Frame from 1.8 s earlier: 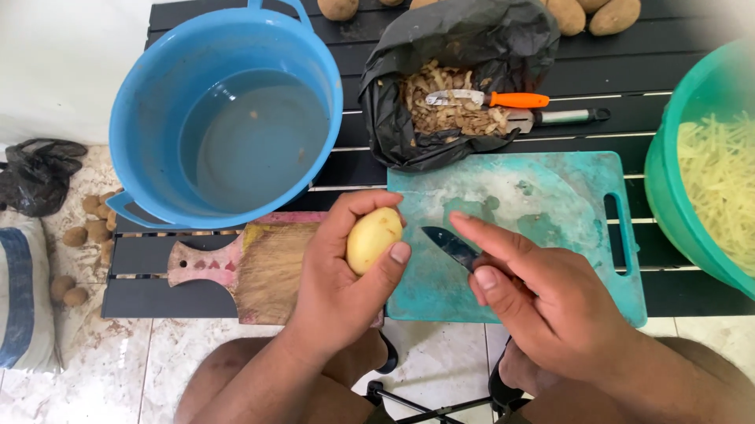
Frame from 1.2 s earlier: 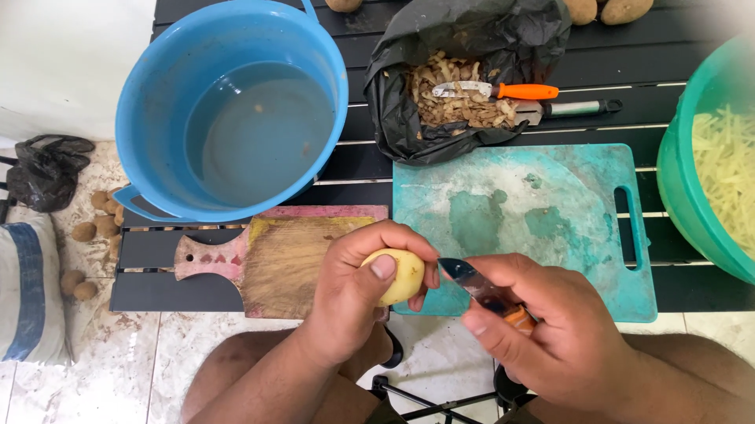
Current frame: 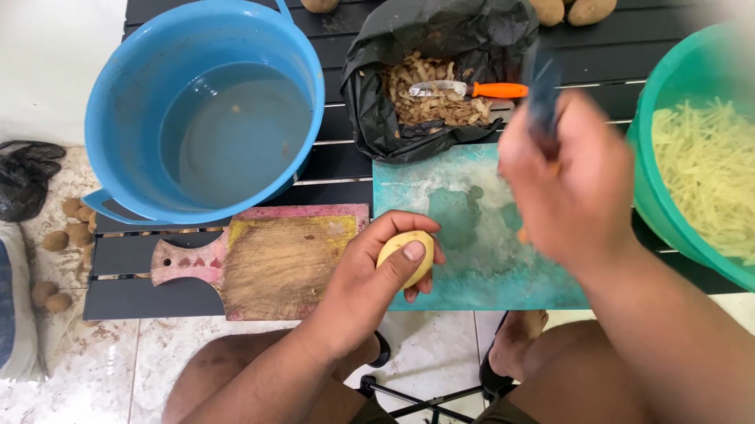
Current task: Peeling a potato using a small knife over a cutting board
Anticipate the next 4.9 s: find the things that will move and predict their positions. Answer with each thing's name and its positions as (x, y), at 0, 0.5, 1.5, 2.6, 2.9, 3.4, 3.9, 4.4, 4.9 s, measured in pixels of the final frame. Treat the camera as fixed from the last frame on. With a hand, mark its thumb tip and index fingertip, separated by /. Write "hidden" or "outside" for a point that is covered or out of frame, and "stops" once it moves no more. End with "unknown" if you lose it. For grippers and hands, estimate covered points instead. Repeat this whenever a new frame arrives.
peeled yellow potato: (406, 258) (381, 240) (363, 233) (368, 244) (366, 242) (365, 237) (369, 235) (357, 238) (358, 241)
small orange-handled knife: (543, 141) (517, 145) (445, 272) (448, 271) (449, 272) (437, 280) (432, 287) (444, 271) (437, 281)
left hand: (420, 245)/(436, 234) (390, 225)/(401, 215) (331, 207)/(378, 193) (346, 223)/(385, 205) (345, 223)/(382, 201) (344, 231)/(373, 194) (352, 242)/(375, 196) (346, 233)/(368, 195) (349, 242)/(368, 197)
right hand: (512, 122)/(518, 153) (508, 133)/(483, 118) (444, 287)/(408, 238) (449, 284)/(417, 234) (444, 285)/(414, 233) (430, 287)/(405, 232) (426, 291)/(400, 237) (443, 271)/(417, 221) (434, 283)/(408, 234)

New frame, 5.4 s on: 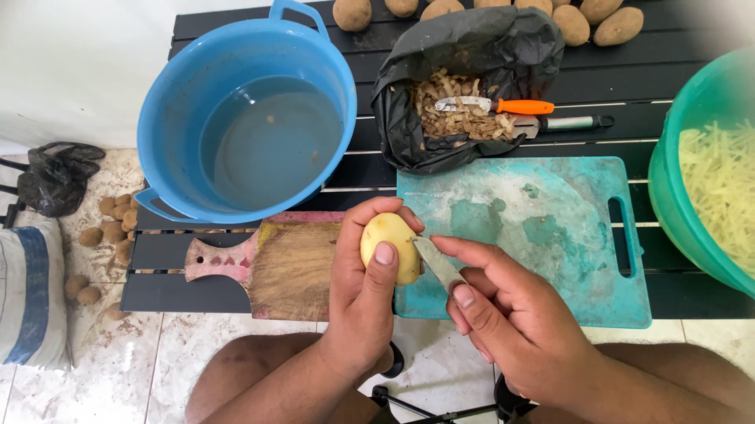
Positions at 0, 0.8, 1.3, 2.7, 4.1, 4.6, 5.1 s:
peeled yellow potato: (390, 247) (390, 248) (393, 248) (401, 253) (396, 237) (429, 258) (425, 255)
small orange-handled knife: (461, 292) (461, 293) (460, 295) (459, 294) (458, 299) (491, 267) (499, 243)
left hand: (383, 248)/(400, 207) (383, 249)/(398, 209) (390, 250)/(401, 211) (386, 236)/(416, 214) (414, 248)/(394, 200) (440, 273)/(435, 219) (437, 271)/(430, 216)
right hand: (460, 292)/(434, 242) (460, 294)/(433, 244) (459, 295)/(432, 245) (456, 292)/(432, 240) (459, 282)/(427, 242) (462, 261)/(463, 251) (459, 245)/(468, 254)

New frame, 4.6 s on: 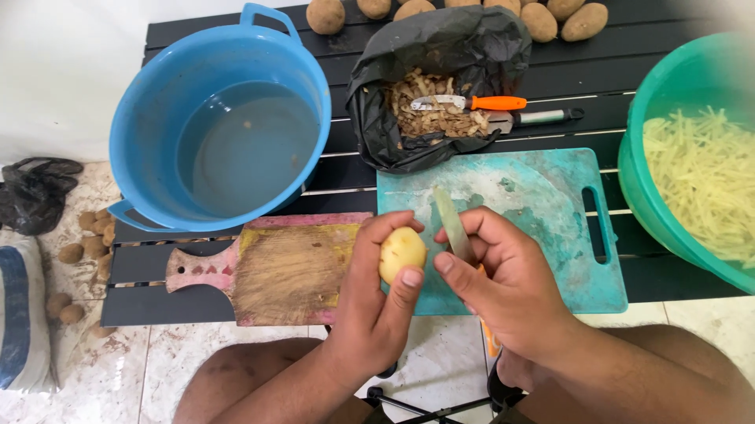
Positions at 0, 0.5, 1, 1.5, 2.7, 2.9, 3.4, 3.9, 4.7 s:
peeled yellow potato: (402, 256) (398, 252) (354, 249) (367, 250) (377, 264) (378, 265) (375, 262) (379, 267) (382, 262)
small orange-handled knife: (467, 261) (471, 237) (468, 126) (459, 287) (454, 297) (456, 297) (454, 296) (452, 298) (447, 301)
left hand: (412, 269)/(408, 217) (410, 268)/(403, 214) (327, 237)/(369, 206) (356, 252)/(384, 205) (356, 255)/(398, 229) (367, 260)/(399, 228) (370, 261)/(394, 228) (381, 262)/(401, 231) (386, 261)/(401, 227)
right hand: (438, 257)/(439, 247) (432, 241)/(442, 250) (462, 107)/(446, 51) (454, 294)/(425, 242) (455, 308)/(424, 256) (455, 309)/(426, 255) (452, 307)/(425, 256) (446, 309)/(422, 256) (441, 308)/(418, 255)

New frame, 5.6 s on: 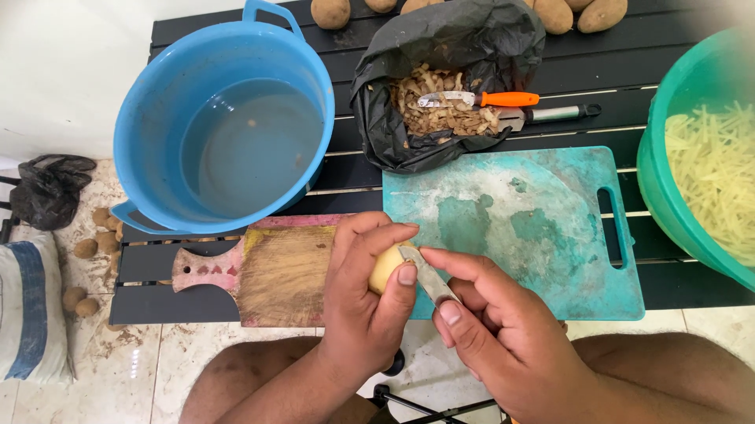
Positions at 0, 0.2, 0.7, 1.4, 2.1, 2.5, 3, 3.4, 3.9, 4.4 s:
peeled yellow potato: (392, 267) (387, 269) (380, 261) (358, 247) (366, 244) (367, 245) (361, 230) (352, 244) (353, 235) (348, 243)
small orange-handled knife: (452, 306) (447, 308) (450, 311) (483, 117) (473, 155) (472, 163) (470, 168) (459, 262) (437, 282) (438, 280)
left hand: (407, 265)/(410, 229) (403, 260)/(409, 235) (391, 258)/(401, 228) (360, 231)/(374, 207) (352, 221)/(381, 205) (353, 223)/(381, 208) (332, 216)/(365, 193) (296, 203)/(359, 209) (320, 205)/(361, 193) (309, 206)/(362, 204)
right hand: (447, 311)/(421, 253) (444, 313)/(417, 257) (447, 304)/(417, 256) (477, 107)/(455, 81) (466, 145)/(457, 72) (462, 157)/(453, 80) (460, 155)/(443, 112) (451, 256)/(425, 208) (438, 286)/(401, 244) (438, 286)/(406, 242)

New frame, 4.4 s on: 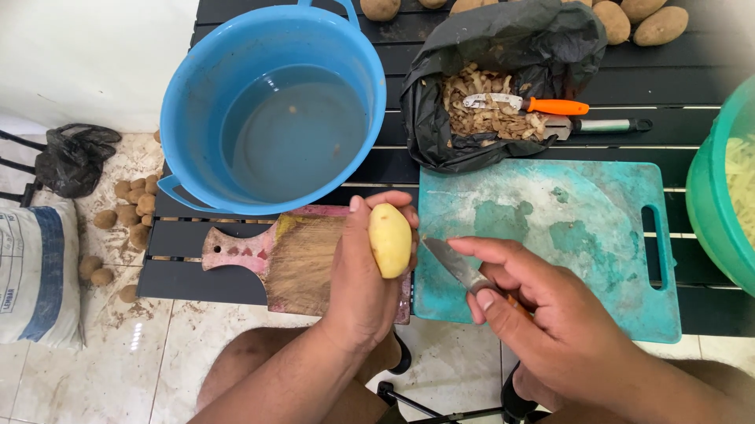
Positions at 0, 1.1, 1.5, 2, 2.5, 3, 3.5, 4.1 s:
peeled yellow potato: (389, 240) (426, 197) (411, 237) (394, 256) (398, 273) (400, 279) (402, 286) (407, 293)
small orange-handled knife: (481, 286) (538, 206) (500, 271) (481, 293) (484, 303) (483, 306) (481, 311) (485, 314)
left hand: (354, 199)/(406, 202) (401, 163)/(444, 162) (389, 191)/(420, 210) (361, 207)/(414, 227) (368, 215)/(440, 233) (372, 220)/(442, 238) (387, 234)/(446, 258) (393, 236)/(449, 270)
right hand: (481, 293)/(450, 244) (528, 212)/(510, 166) (496, 274)/(467, 219) (483, 306)/(450, 254) (488, 317)/(454, 261) (483, 319)/(450, 266) (485, 324)/(449, 276) (489, 323)/(450, 282)

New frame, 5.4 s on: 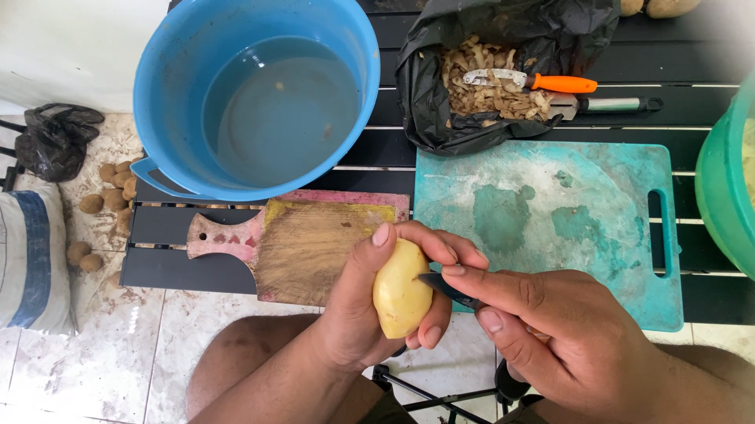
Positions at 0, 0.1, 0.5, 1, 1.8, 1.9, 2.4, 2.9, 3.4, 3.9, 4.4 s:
peeled yellow potato: (402, 289) (404, 288) (407, 292) (414, 299) (414, 295) (413, 294) (351, 232) (363, 205) (386, 188) (427, 212) (465, 235)
small orange-handled knife: (485, 307) (486, 307) (491, 309) (504, 309) (504, 309) (503, 307) (504, 242) (463, 248) (545, 76) (535, 193) (552, 262)
left hand: (386, 226)/(447, 262) (387, 228)/(449, 261) (401, 229)/(456, 268) (418, 236)/(470, 279) (417, 235)/(470, 266) (414, 233)/(466, 265) (314, 178)/(372, 189) (324, 186)/(365, 158) (385, 191)/(366, 138) (452, 232)/(429, 177) (485, 262)/(472, 203)
right hand: (489, 318)/(450, 273) (489, 318)/(450, 273) (498, 319)/(456, 275) (512, 323)/(468, 284) (509, 317)/(462, 282) (505, 320)/(460, 279) (479, 263)/(487, 260) (445, 255)/(462, 258) (508, 74)/(521, 109) (526, 188)/(503, 123) (566, 291)/(526, 223)

